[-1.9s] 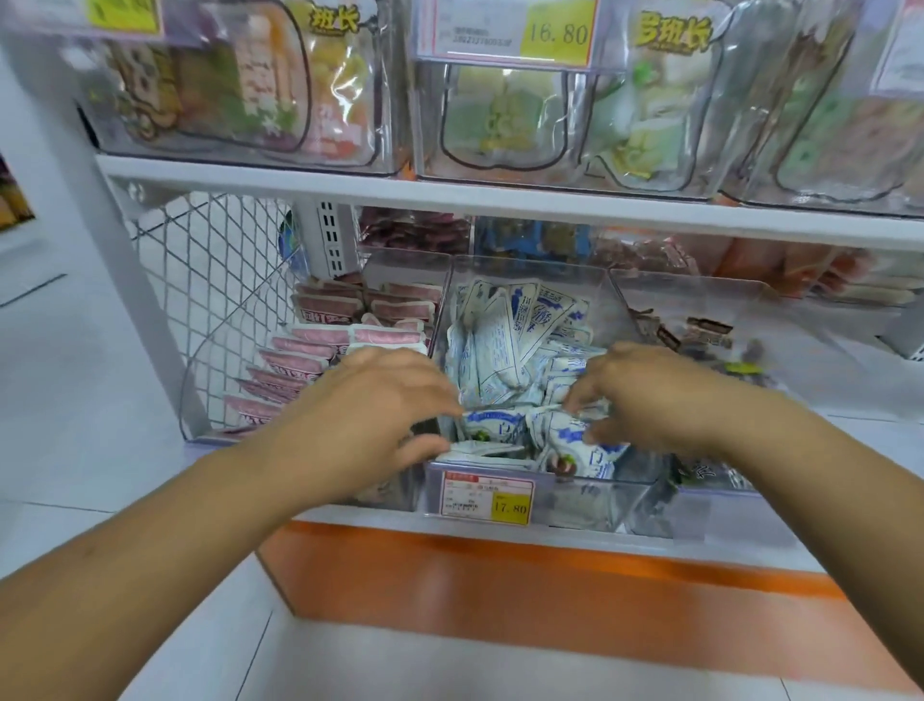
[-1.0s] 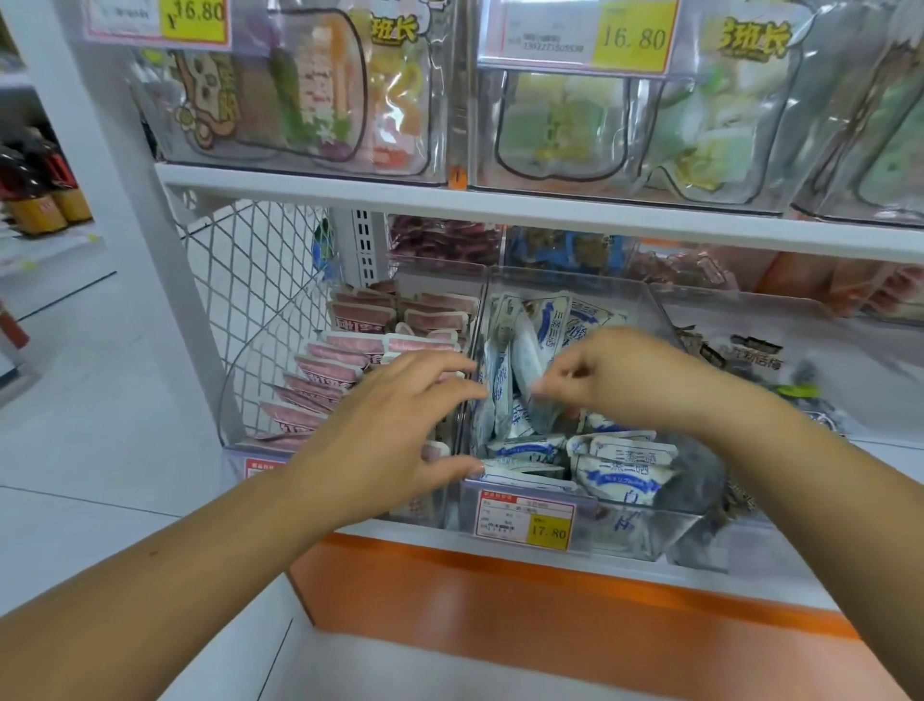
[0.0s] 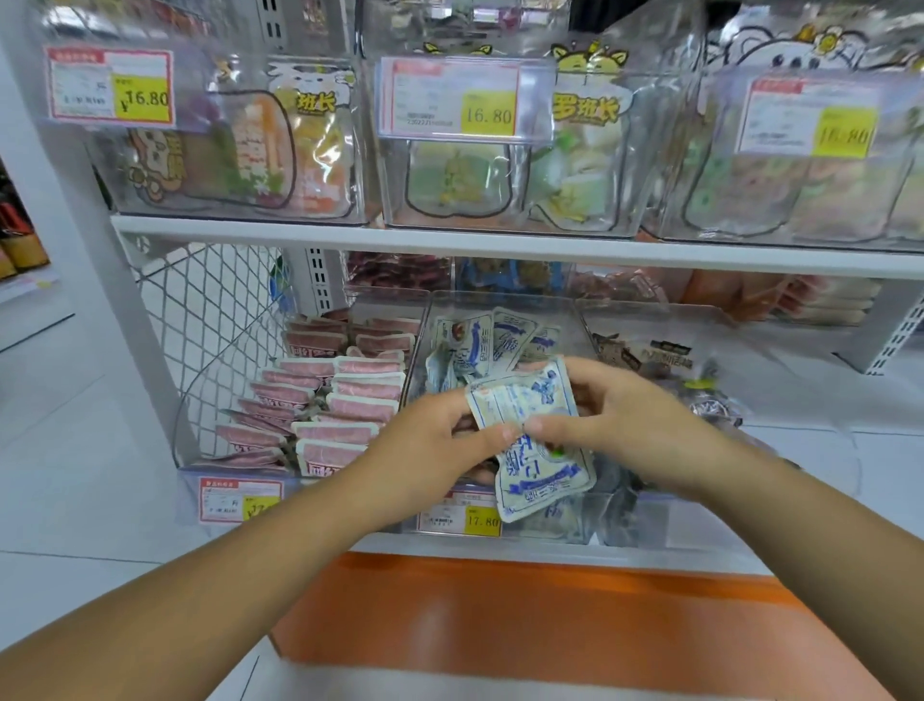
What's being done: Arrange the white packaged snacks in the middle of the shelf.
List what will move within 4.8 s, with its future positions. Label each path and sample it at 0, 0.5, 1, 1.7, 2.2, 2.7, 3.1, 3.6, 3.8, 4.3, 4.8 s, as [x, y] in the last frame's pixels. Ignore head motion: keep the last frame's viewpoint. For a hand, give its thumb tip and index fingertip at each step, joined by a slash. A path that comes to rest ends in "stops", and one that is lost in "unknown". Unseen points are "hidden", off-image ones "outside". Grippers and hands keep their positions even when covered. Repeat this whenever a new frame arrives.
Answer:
white and blue snack packet: [531, 438] [586, 396] [542, 425] [450, 469] [455, 452] [455, 452] [455, 452] hidden hidden hidden hidden
white and blue snack packet: hidden hidden hidden hidden [438, 389] [451, 390] [483, 379] [479, 385] [497, 403] [559, 404] [551, 468]
left hand: [512, 427]/[532, 404] [476, 463]/[489, 422] [454, 469]/[468, 443] [440, 446]/[453, 425] [431, 465]/[433, 435] [431, 462]/[439, 420] [447, 383]/[426, 332] [469, 404]/[448, 348] [488, 424]/[470, 365] [471, 456]/[484, 398] [441, 479]/[458, 456]
right hand: [521, 423]/[510, 379] [587, 412]/[593, 369] [547, 439]/[540, 406] [466, 464]/[471, 480] [471, 389]/[455, 393] [456, 410]/[439, 406] [513, 375]/[483, 361] [529, 395]/[508, 363] [511, 409]/[509, 344] [551, 408]/[555, 383] [547, 475]/[583, 468]

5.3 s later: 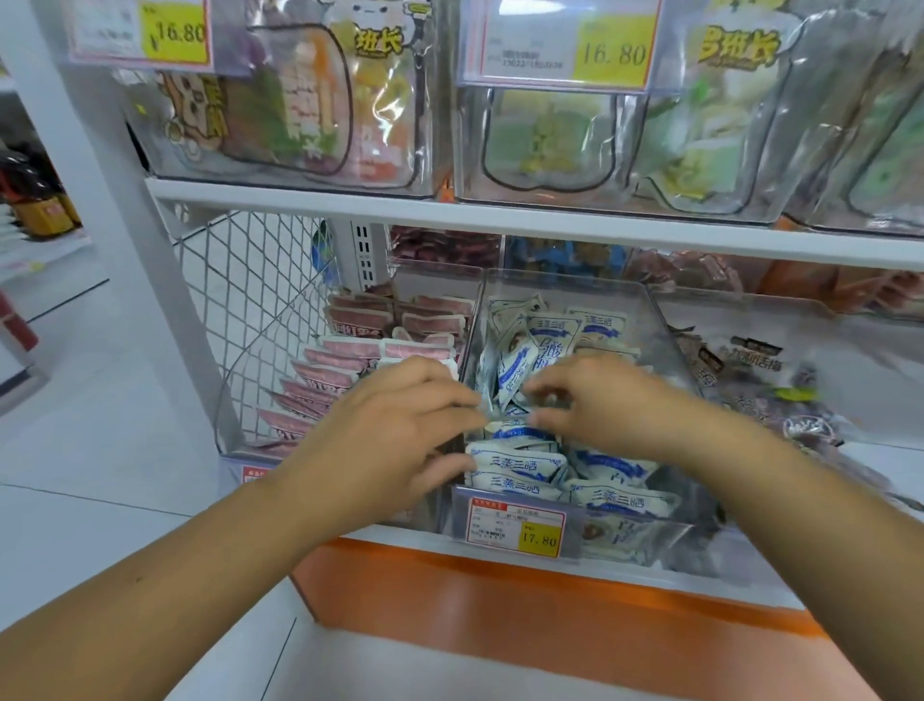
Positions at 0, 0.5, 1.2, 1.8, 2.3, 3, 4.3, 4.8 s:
white and blue snack packet: [514, 370] [489, 405] [553, 412] [573, 405] [591, 367] [529, 445] [516, 431] hidden
white and blue snack packet: [552, 344] [552, 344] [552, 344] [552, 344] [552, 344] [552, 344] [527, 364] [558, 387]
left hand: [477, 463]/[485, 417] [471, 474]/[471, 385] [539, 440]/[545, 384] [569, 441]/[558, 385] [510, 419]/[508, 355] [460, 462]/[466, 375] [510, 425]/[522, 383] [544, 420]/[564, 379]
right hand: [520, 414]/[518, 405] [488, 409]/[464, 397] [580, 387]/[585, 360] [617, 410]/[587, 418] [611, 379]/[614, 341] [519, 449]/[511, 432] [538, 372]/[523, 363] [614, 413]/[587, 363]

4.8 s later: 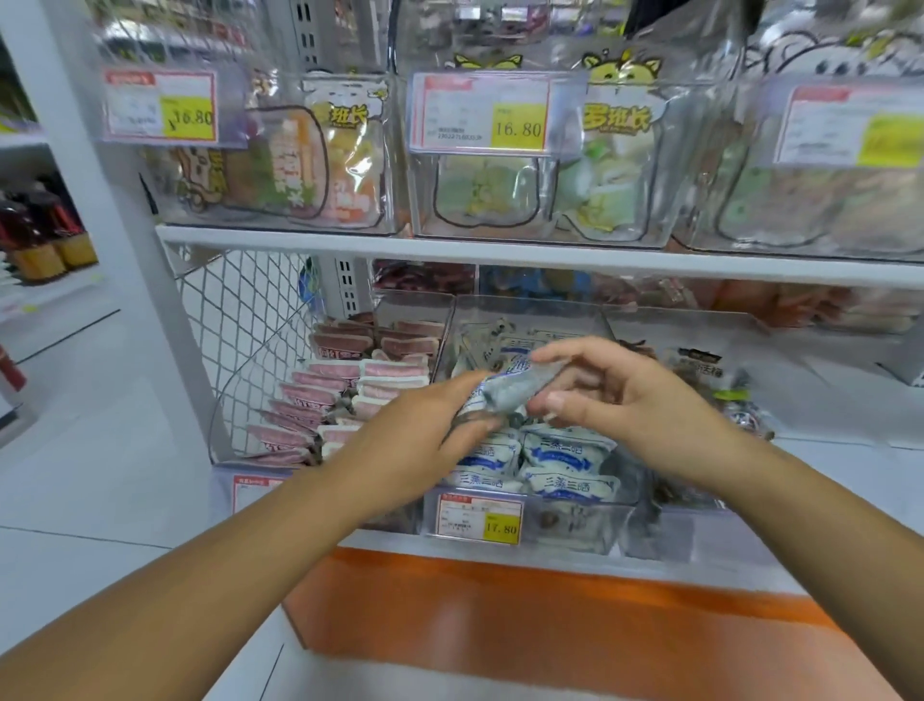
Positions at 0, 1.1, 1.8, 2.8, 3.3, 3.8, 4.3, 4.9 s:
white and blue snack packet: [508, 389] [537, 402] [472, 459] [476, 437] [486, 436] hidden hidden hidden
white and blue snack packet: hidden hidden [490, 360] [490, 360] [497, 379] [535, 333] [579, 385] [573, 451]
left hand: [499, 419]/[516, 383] [462, 420]/[458, 357] [427, 471]/[439, 383] [462, 424]/[467, 364] [467, 423]/[481, 406] [475, 422]/[489, 380] [486, 451]/[491, 424] [526, 463]/[531, 430]
right hand: [549, 405]/[528, 365] [537, 389]/[531, 361] [466, 460]/[485, 470] [490, 441]/[487, 418] [491, 353]/[522, 342] [526, 338]/[548, 305] [574, 406]/[585, 381] [570, 464]/[623, 458]

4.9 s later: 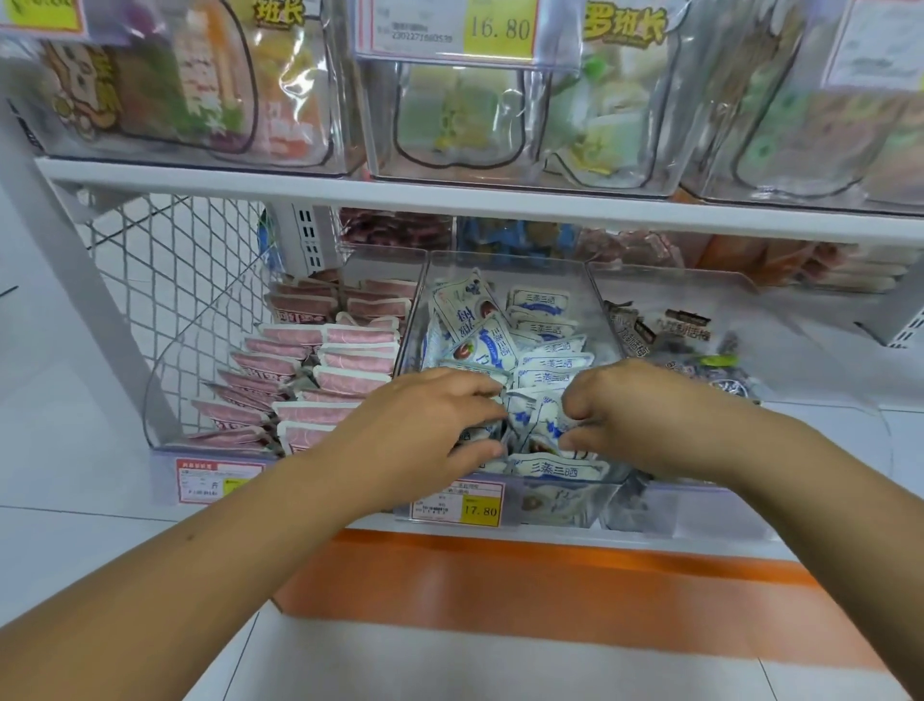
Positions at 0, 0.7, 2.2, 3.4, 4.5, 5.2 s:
white and blue snack packet: [556, 426] [558, 432] [551, 396] [551, 396] hidden hidden
white and blue snack packet: [485, 347] [485, 347] [473, 345] [475, 346] [475, 320] [513, 328]
left hand: [505, 441]/[510, 402] [521, 471]/[518, 390] [456, 382]/[469, 356] [453, 385]/[470, 351] [451, 319]/[463, 295] [439, 413]/[437, 406]
right hand: [552, 440]/[609, 434] [562, 407]/[564, 408] [482, 322]/[515, 333] [485, 360]/[495, 336] [510, 334]/[502, 319] [514, 337]/[516, 312]

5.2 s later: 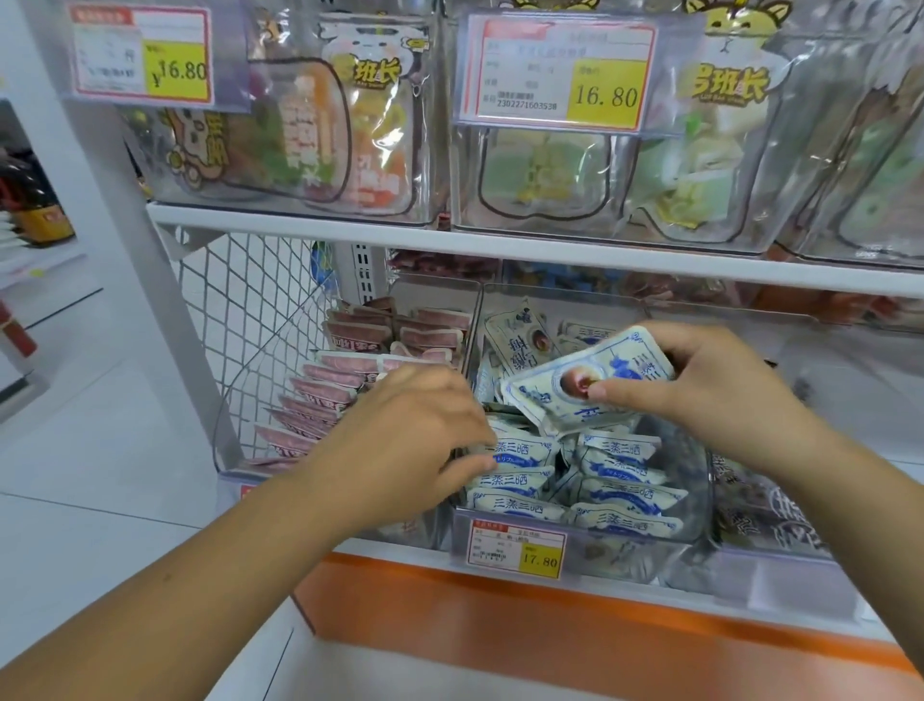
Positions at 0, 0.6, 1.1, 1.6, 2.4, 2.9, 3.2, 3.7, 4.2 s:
white and blue snack packet: [588, 382] [514, 447] [513, 425] hidden hidden hidden hidden hidden hidden
white and blue snack packet: hidden hidden [535, 361] [533, 388] [573, 347] [588, 377] [578, 390] [612, 357] [525, 411]
left hand: [501, 459]/[494, 449] [480, 484]/[472, 468] [486, 461]/[487, 433] [531, 429]/[525, 394] [541, 422]/[533, 357] [551, 383]/[563, 359] [556, 372]/[564, 362] [527, 424]/[531, 398] [488, 463]/[494, 451]
right hand: [585, 389]/[587, 362] [498, 449]/[497, 448] [526, 354]/[532, 321] [537, 384]/[521, 402] [582, 340]/[587, 321] [643, 317]/[590, 344] [604, 362]/[595, 354] [620, 359]/[627, 349] [518, 431]/[517, 412]

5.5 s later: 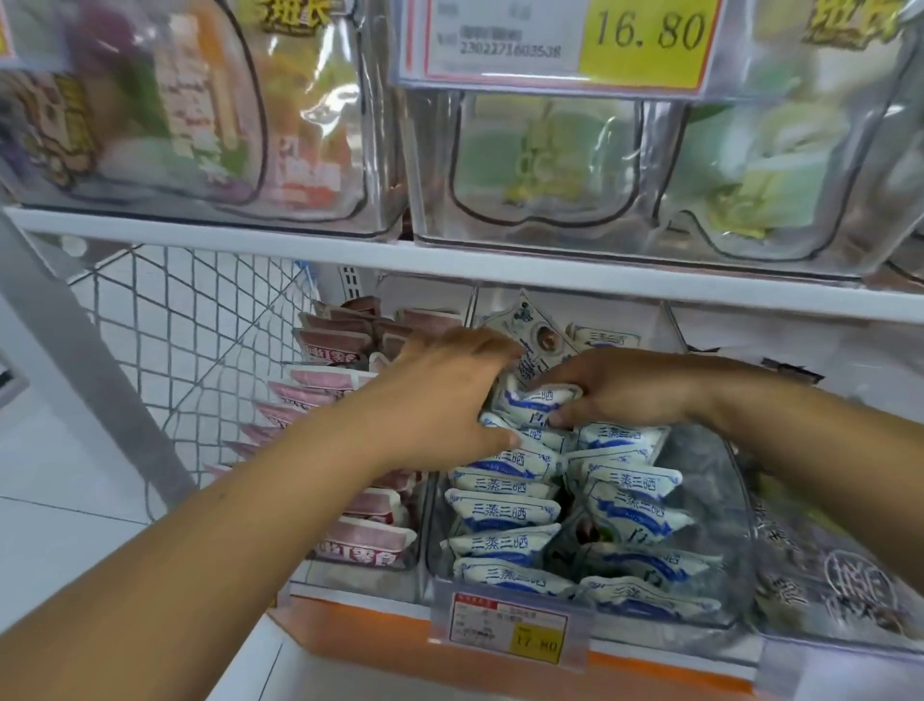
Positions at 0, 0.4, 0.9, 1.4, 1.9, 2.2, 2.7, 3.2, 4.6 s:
white and blue snack packet: [539, 402] [566, 385] [674, 379] [632, 498] [627, 474] stops
white and blue snack packet: [530, 337] [530, 337] [530, 337] [530, 337] [530, 337] [530, 337] [529, 352] [547, 318] hidden
left hand: [523, 435]/[526, 347] [525, 427]/[520, 382] [582, 472]/[586, 409] [588, 495]/[574, 453] [570, 476]/[539, 401] [538, 472]/[542, 411] [530, 466]/[541, 418] [533, 463]/[545, 415] [531, 455]/[538, 393]
right hand: [544, 418]/[517, 398] [590, 388]/[574, 356] [703, 376]/[675, 354] [631, 503]/[675, 492] [648, 529]/[652, 507] [547, 398]/[530, 412] [546, 353]/[553, 327] [552, 338]/[561, 328] [514, 411]/[500, 348]

